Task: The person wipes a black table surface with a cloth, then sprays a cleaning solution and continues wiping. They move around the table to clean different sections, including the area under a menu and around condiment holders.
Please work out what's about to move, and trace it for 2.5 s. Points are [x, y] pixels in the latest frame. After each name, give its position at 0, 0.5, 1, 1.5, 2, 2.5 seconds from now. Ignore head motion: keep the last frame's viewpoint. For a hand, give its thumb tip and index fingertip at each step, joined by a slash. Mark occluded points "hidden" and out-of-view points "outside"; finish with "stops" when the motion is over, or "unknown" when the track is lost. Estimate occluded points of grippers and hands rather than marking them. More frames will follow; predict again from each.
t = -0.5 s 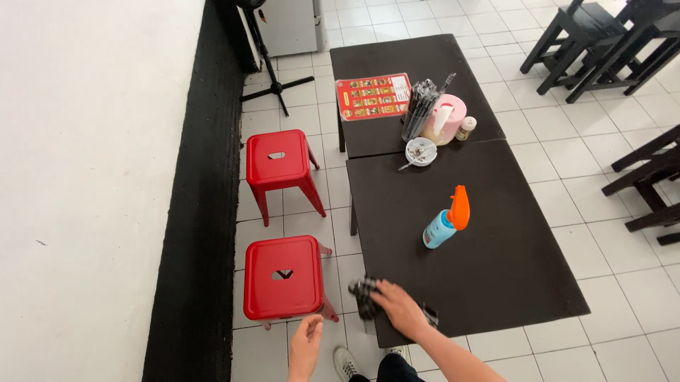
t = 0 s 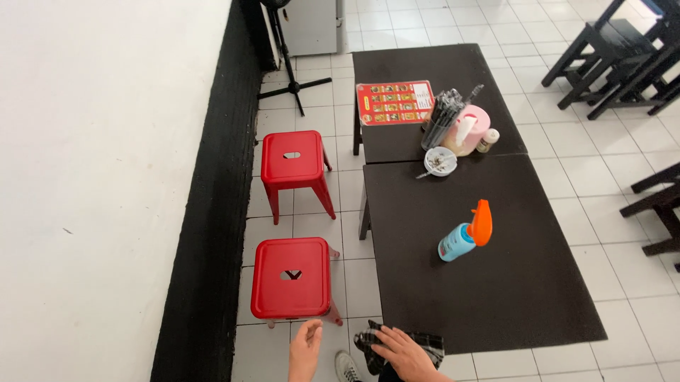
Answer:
black plaid cloth: [391, 349] [373, 270] [374, 280] [394, 336] [393, 339] [410, 313]
left hand: [318, 327]/[321, 323] [306, 327]/[310, 325] [312, 327]/[315, 325] [325, 320]/[328, 316] [340, 322]/[343, 320] [348, 322]/[350, 318]
right hand: [388, 357]/[370, 345] [380, 270]/[366, 261] [384, 285]/[369, 276] [400, 338]/[394, 330] [383, 353]/[373, 337] [408, 324]/[406, 311]

